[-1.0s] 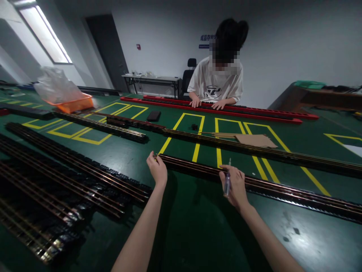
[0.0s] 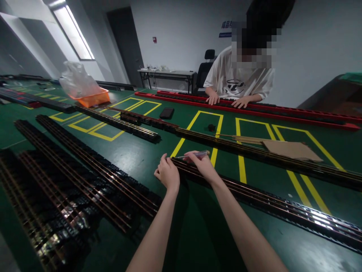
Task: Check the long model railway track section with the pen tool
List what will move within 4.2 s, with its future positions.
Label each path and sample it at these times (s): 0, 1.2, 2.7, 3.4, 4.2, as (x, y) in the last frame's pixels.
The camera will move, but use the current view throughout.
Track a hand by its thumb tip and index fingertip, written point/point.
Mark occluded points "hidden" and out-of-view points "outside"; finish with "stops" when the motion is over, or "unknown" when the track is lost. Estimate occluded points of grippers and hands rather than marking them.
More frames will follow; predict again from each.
silver pen tool: (196, 155) (196, 157) (208, 159) (212, 159) (220, 162)
long black model railway track section: (255, 197) (255, 199) (260, 201) (265, 202) (269, 205)
left hand: (167, 159)/(167, 154) (167, 160)/(171, 156) (175, 159)/(177, 159) (179, 160)/(183, 161) (184, 161)/(189, 163)
right hand: (187, 153)/(184, 157) (188, 155)/(185, 158) (198, 158)/(196, 162) (203, 159)/(200, 163) (212, 161)/(208, 165)

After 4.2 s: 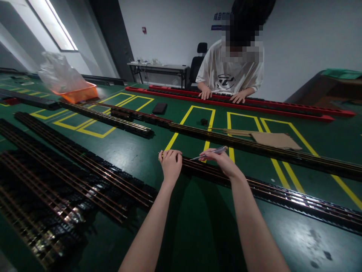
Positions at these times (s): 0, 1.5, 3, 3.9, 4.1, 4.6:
silver pen tool: (211, 153) (220, 158) (225, 159) (234, 161) stops
long black model railway track section: (255, 188) (267, 193) (271, 195) (279, 197) stops
left hand: (178, 154)/(183, 156) (183, 155)/(186, 158) (191, 158)/(192, 160) stops
right hand: (204, 152)/(200, 156) (212, 157)/(208, 161) (216, 158)/(214, 161) (227, 161)/(223, 164) (231, 161)/(227, 164) (230, 159)/(226, 163)

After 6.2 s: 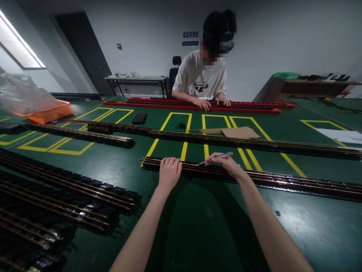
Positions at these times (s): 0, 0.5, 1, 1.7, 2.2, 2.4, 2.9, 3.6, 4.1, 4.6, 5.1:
silver pen tool: (217, 158) (219, 157) (220, 157) (223, 157) (228, 157) (229, 158) (229, 157) (222, 157) (222, 157) (228, 158) (229, 157)
left hand: (181, 162)/(181, 161) (181, 162)/(181, 161) (187, 165)/(187, 160) (190, 167)/(189, 162) (190, 167)/(189, 162) (190, 167)/(190, 162) (190, 167)/(189, 163) (181, 164)/(181, 162) (180, 164)/(179, 159) (192, 170)/(189, 160) (192, 170)/(189, 160)
right hand: (211, 159)/(207, 161) (213, 158)/(211, 161) (213, 158)/(211, 161) (217, 158)/(214, 161) (222, 159)/(218, 161) (224, 158)/(221, 161) (224, 157)/(221, 161) (215, 158)/(212, 160) (216, 158)/(213, 160) (221, 159)/(217, 160) (224, 158)/(220, 160)

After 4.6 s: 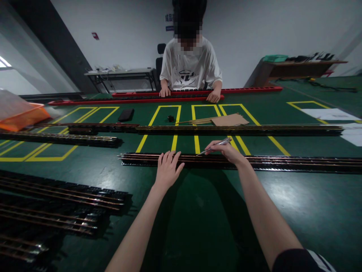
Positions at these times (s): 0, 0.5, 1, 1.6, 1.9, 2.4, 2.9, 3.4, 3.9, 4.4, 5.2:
long black model railway track section: (242, 162) (241, 162) (245, 163) (243, 163) (242, 162) (238, 162) (238, 162) (237, 163) (237, 163) (235, 163) (233, 162)
left hand: (183, 162)/(179, 153) (183, 162)/(179, 153) (185, 161)/(180, 153) (190, 156)/(190, 154) (185, 154)/(186, 154) (176, 152)/(177, 154) (176, 153)/(177, 153) (176, 153)/(177, 154) (185, 155)/(184, 152) (190, 156)/(190, 154) (181, 153)/(182, 153)

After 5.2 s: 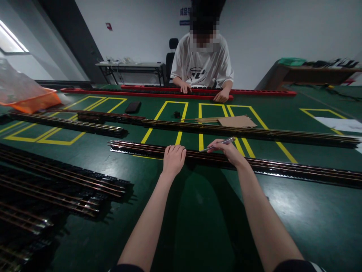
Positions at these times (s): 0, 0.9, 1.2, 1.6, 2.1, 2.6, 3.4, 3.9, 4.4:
left hand: (185, 149)/(186, 149) (182, 149)/(183, 149) (182, 149)/(183, 150) (188, 152)/(188, 149) (195, 154)/(194, 151) (194, 153)/(192, 151) (188, 151)/(188, 150) stops
right hand: (212, 145)/(209, 148) (215, 144)/(212, 148) (214, 144)/(212, 148) (214, 145)/(212, 148) (214, 145)/(212, 148) (214, 145)/(212, 148) (219, 144)/(216, 148) stops

